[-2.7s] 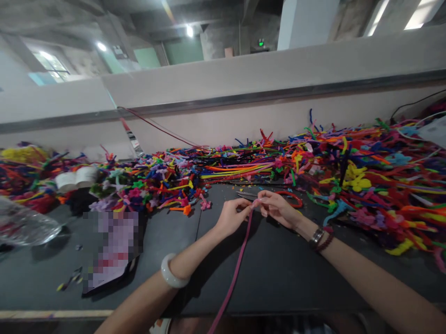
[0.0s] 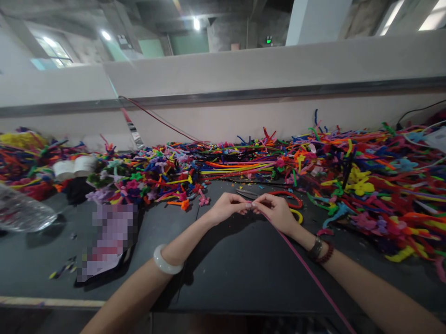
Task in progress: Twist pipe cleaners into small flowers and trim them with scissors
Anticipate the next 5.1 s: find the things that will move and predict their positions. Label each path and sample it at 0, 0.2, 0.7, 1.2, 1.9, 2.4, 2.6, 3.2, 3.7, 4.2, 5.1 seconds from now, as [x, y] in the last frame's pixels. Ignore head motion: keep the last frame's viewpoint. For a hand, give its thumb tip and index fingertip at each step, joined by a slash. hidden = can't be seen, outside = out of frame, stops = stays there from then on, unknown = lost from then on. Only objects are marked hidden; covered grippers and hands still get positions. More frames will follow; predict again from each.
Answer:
pink pipe cleaner: [301, 260] [302, 261] [308, 253] [308, 258] [307, 253] [309, 257] [308, 256] [307, 258] [307, 259] [308, 255] [329, 276]
right hand: [253, 203]/[252, 205] [252, 208]/[247, 200] [254, 208]/[249, 206] [252, 210]/[252, 215] [253, 208]/[251, 209] [254, 204]/[257, 209] [254, 204]/[258, 209] [254, 204]/[255, 209] [255, 207]/[252, 210] [253, 211]/[250, 212] [257, 205]/[252, 206]

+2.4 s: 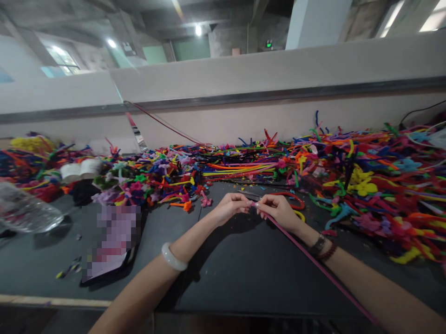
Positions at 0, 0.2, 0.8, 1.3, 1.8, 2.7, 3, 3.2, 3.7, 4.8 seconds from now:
pink pipe cleaner: [311, 258] [311, 257] [310, 259] [310, 260] [311, 256] [333, 277] [333, 277] [312, 254] [334, 279] [316, 255]
left hand: [254, 204]/[251, 206] [250, 200]/[251, 204] [253, 207]/[253, 209] [251, 204]/[253, 214] [251, 213]/[253, 215] [252, 204]/[253, 211] [253, 207]/[254, 211] [254, 209]/[256, 212] [251, 203]/[254, 213] [254, 209]/[254, 214]

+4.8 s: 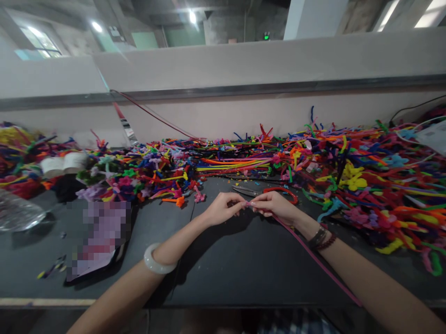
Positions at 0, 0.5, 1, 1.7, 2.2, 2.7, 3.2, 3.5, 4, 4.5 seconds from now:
left hand: [247, 204]/[247, 208] [247, 203]/[247, 208] [248, 204]/[247, 210] [246, 203]/[247, 210] [247, 203]/[249, 208] [247, 204]/[249, 210] [247, 209]/[249, 215] [246, 204]/[249, 211] [247, 203]/[246, 212] [247, 204]/[249, 196]

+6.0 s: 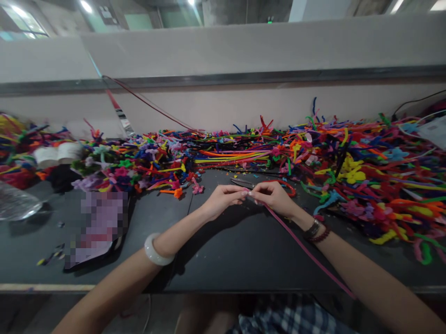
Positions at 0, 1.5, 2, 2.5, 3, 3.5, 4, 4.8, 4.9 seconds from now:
pink pipe cleaner: [298, 242] [268, 163] [299, 169] [307, 212] [302, 234] [267, 251] [211, 235] [249, 203] [249, 203]
left hand: [246, 194]/[248, 192] [249, 210]/[250, 213] [249, 210]/[250, 213] [249, 209]/[250, 212] [249, 204]/[250, 206] [250, 197]/[255, 199] [251, 195]/[252, 198] [243, 208]/[246, 207] [242, 208]/[246, 208]
right hand: [250, 193]/[254, 201] [248, 202]/[248, 204] [256, 196]/[255, 205] [256, 201]/[257, 203] [254, 196]/[252, 199] [252, 191]/[252, 192] [250, 190]/[249, 190] [251, 204]/[252, 208] [250, 204]/[251, 207]

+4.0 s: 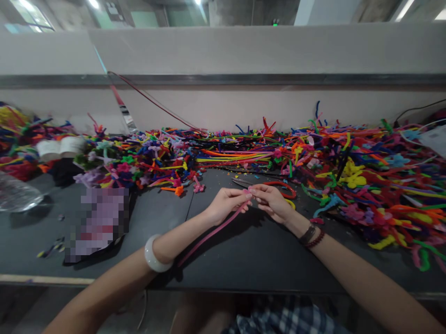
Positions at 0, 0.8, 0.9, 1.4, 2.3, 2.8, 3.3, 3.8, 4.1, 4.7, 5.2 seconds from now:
pink pipe cleaner: [211, 234] [250, 203] [249, 203] [205, 228] [206, 219] [207, 225] [208, 226] stops
left hand: [252, 195]/[253, 199] [243, 209]/[246, 208] [243, 208]/[247, 208] [244, 200]/[244, 206] [246, 203]/[247, 207] [247, 199]/[249, 202] [247, 199]/[249, 203] [247, 199]/[249, 202] [250, 202]/[249, 208] [249, 204]/[247, 213] [251, 196]/[248, 203]
right hand: [251, 191]/[250, 191] [251, 205]/[253, 208] [251, 204]/[252, 208] [248, 201]/[248, 205] [250, 201]/[247, 204] [251, 198]/[249, 200] [251, 198]/[249, 198] [251, 198]/[248, 197] [250, 201]/[250, 205] [250, 204]/[250, 208] [253, 194]/[252, 198]

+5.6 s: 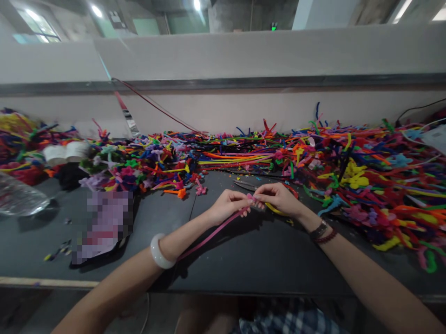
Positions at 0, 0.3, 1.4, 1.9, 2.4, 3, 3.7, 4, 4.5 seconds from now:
pink pipe cleaner: [215, 231] [217, 235] [253, 245] [301, 245] [266, 167] [284, 173] [301, 173] [316, 208] [299, 240]
left hand: [253, 201]/[253, 207] [253, 198]/[252, 205] [247, 191]/[248, 191] [246, 192]/[249, 192] [252, 203]/[253, 204] [250, 198]/[251, 199] [253, 204]/[252, 207] [252, 203]/[252, 205] [251, 202]/[253, 203]
right hand: [255, 198]/[255, 200] [255, 195]/[255, 199] [255, 198]/[250, 197] [255, 199]/[250, 198] [252, 199]/[254, 203] [259, 193]/[258, 199] [261, 195]/[261, 202] [262, 200]/[264, 202] [261, 197]/[258, 198]

